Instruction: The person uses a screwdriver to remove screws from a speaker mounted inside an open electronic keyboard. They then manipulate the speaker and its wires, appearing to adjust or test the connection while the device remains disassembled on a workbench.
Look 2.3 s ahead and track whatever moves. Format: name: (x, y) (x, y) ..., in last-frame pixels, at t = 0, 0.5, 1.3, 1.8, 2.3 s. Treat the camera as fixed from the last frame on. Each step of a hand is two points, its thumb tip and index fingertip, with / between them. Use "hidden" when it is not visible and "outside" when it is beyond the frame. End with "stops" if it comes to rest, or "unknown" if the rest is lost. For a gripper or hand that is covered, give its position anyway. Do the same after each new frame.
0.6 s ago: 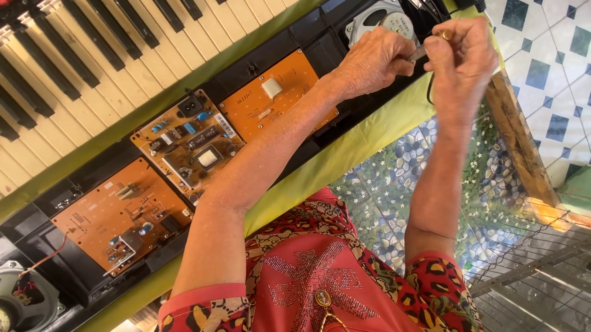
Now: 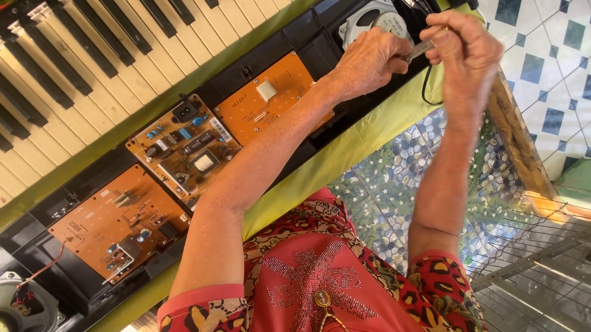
left hand: (404, 63)/(389, 71) (398, 58)/(397, 68) (336, 84)/(325, 84) (234, 205)/(234, 184) (259, 217)/(255, 196)
right hand: (438, 23)/(431, 21) (448, 21)/(434, 15) (441, 23)/(434, 21) (425, 37)/(420, 32) (435, 45)/(437, 34)

